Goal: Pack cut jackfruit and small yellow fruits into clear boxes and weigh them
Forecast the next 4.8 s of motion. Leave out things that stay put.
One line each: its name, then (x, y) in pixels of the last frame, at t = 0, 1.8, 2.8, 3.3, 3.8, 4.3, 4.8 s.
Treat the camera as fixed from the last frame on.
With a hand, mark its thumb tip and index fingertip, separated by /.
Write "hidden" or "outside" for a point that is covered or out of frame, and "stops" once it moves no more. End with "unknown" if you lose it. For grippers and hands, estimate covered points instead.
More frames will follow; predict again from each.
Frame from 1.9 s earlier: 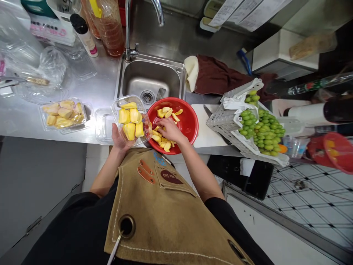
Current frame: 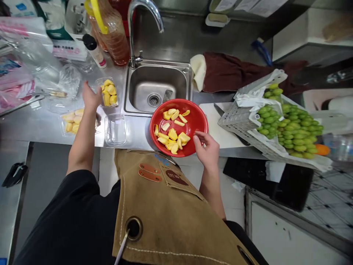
clear plastic clamshell box: (109, 93) (124, 110) stops
clear plastic clamshell box: (116, 130) (117, 132) (148, 157) (154, 161) (152, 157) (142, 150) (154, 162)
yellow jackfruit piece: (184, 138) (181, 137) (145, 165) (152, 170) (153, 163) (144, 161) (150, 172)
left hand: (102, 90)/(97, 85) (113, 115)/(105, 117) (160, 131)/(161, 135) (167, 137)/(169, 141) (162, 129)/(161, 131) (140, 129)/(139, 132) (151, 153)/(152, 148)
right hand: (194, 137)/(193, 134) (187, 134)/(174, 126) (152, 162)/(145, 167) (156, 169)/(150, 171) unknown

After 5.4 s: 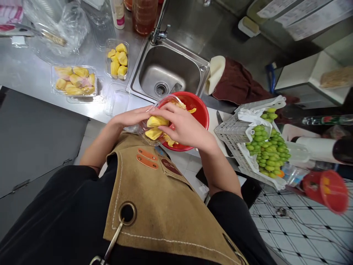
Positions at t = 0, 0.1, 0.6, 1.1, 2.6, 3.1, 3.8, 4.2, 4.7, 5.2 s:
clear plastic clamshell box: (156, 125) (157, 124) (155, 126) (151, 128) (146, 132) (155, 113) (155, 108) (157, 107) (148, 108) (145, 109)
yellow jackfruit piece: (153, 134) (154, 135) (154, 135) (150, 137) (143, 141) (158, 124) hidden hidden (155, 119) (152, 121)
yellow jackfruit piece: (157, 121) (157, 121) (148, 126) (145, 129) (140, 133) (151, 121) hidden hidden (144, 118) (142, 119)
yellow jackfruit piece: hidden hidden hidden hidden (175, 126) (160, 104) (151, 99) (152, 102) (144, 96) (142, 99)
left hand: (158, 113)/(160, 118) (159, 112)/(160, 119) (160, 110)/(159, 120) (153, 119)/(157, 119) (156, 117)/(154, 119) (152, 102)/(149, 102) (151, 101)/(148, 100) (151, 101)/(148, 102) (138, 96)/(139, 97) (134, 96)/(136, 98)
right hand: (161, 127)/(150, 119) (160, 125)/(152, 119) (154, 123)/(149, 125) (173, 117)/(162, 113) (175, 131)/(175, 118) (159, 107)/(164, 93) (153, 105)/(152, 98) (151, 105)/(152, 97) (179, 107)/(177, 95) (180, 143)/(177, 132)

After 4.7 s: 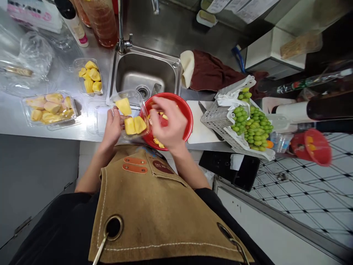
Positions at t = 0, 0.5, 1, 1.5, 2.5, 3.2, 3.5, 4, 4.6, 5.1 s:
clear plastic clamshell box: (130, 116) (128, 117) (132, 119) (139, 121) (135, 121) (132, 119) (130, 118) (127, 117) (127, 110) (124, 108)
yellow jackfruit piece: (140, 124) (138, 126) (140, 128) (146, 131) (143, 130) (140, 128) (138, 127) (136, 124) (135, 118) (134, 114)
yellow jackfruit piece: (130, 126) (128, 128) (130, 129) (136, 131) (133, 131) (130, 129) (129, 128) (127, 127) (128, 122) (125, 118)
yellow jackfruit piece: (124, 106) (122, 109) (126, 111) (132, 113) (129, 112) (125, 111) (123, 110) (120, 108) (118, 104) (114, 102)
yellow jackfruit piece: hidden (172, 135) (177, 129) (169, 118) (156, 127) (152, 129) (152, 127) (150, 125) (129, 100) (126, 98)
left hand: (116, 108)/(120, 108) (112, 108)/(118, 109) (118, 110)/(121, 113) (128, 112)/(129, 113) (125, 112)/(124, 114) (121, 111)/(120, 112) (119, 110)/(118, 111) (115, 109)/(115, 110) (115, 106)/(113, 106) (105, 99)/(112, 103)
right hand: (154, 110)/(150, 99) (171, 140)/(167, 130) (174, 133)/(175, 125) (166, 127)/(172, 112) (155, 134)/(162, 128) (152, 136)/(160, 132) (152, 134)/(159, 130) (149, 131)/(159, 130) (127, 104)/(126, 82) (142, 114)/(136, 100)

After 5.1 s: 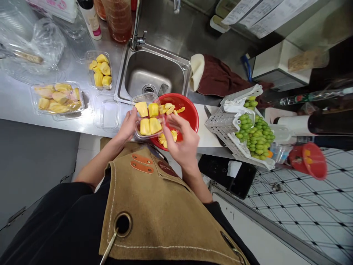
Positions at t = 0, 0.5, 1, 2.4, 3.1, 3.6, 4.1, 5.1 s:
clear plastic clamshell box: (148, 117) (150, 116) (162, 123) (141, 110) (146, 121) (164, 134) (213, 189) outside
yellow jackfruit piece: (155, 126) (155, 126) (163, 134) (148, 122) (151, 131) (163, 146) (198, 194) outside
yellow jackfruit piece: (145, 127) (145, 126) (153, 132) (138, 121) (141, 130) (154, 143) (191, 186) outside
yellow jackfruit piece: (142, 109) (145, 106) (159, 113) (137, 101) (142, 113) (161, 123) (205, 167) outside
yellow jackfruit piece: (153, 110) (156, 109) (168, 117) (148, 99) (153, 112) (173, 123) (215, 173) outside
yellow jackfruit piece: hidden hidden hidden hidden hidden (170, 136) (207, 185) outside
left hand: (136, 103)/(139, 110) (138, 103)/(135, 106) (150, 109)/(147, 108) (130, 98)/(129, 101) (138, 107)/(136, 110) (154, 118)/(151, 118) (199, 172)/(193, 160) outside
right hand: (165, 128)/(165, 113) (180, 160)/(177, 166) (158, 123)/(159, 110) (164, 135)/(163, 133) (162, 134)/(161, 129) (168, 138)/(168, 129) (191, 199)/(191, 191) outside

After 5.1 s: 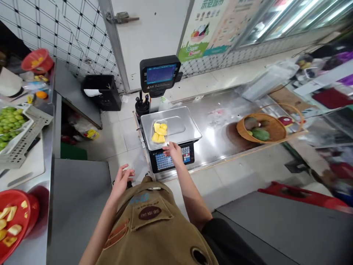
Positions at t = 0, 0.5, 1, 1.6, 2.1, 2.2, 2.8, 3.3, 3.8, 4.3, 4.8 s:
left hand: (130, 166)/(128, 166) (138, 169)/(137, 168) outside unknown
right hand: (167, 140)/(167, 143) (166, 141)/(168, 143) (107, 172)/(117, 170) outside outside outside outside unknown

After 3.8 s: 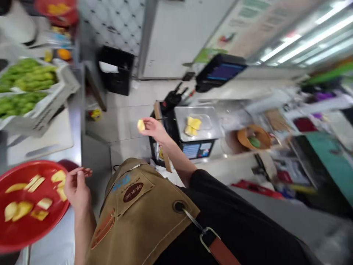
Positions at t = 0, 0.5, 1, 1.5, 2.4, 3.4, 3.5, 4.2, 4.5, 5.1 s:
clear plastic clamshell box: (193, 126) (193, 126) (193, 126) (188, 135) outside hidden hidden hidden hidden hidden
small yellow jackfruit piece: (141, 126) (202, 131) hidden hidden hidden hidden hidden hidden hidden hidden
yellow jackfruit piece: (6, 207) (6, 207) (6, 207) (6, 207) (6, 207) hidden hidden outside outside outside
left hand: (81, 170)/(82, 170) (162, 164)/(157, 166) (166, 174)/(160, 176) (180, 177)/(172, 179) outside unknown
right hand: (141, 134)/(142, 122) (188, 134)/(191, 130) (197, 133)/(194, 134) (188, 140)/(184, 141) (127, 237)/(118, 221) unknown

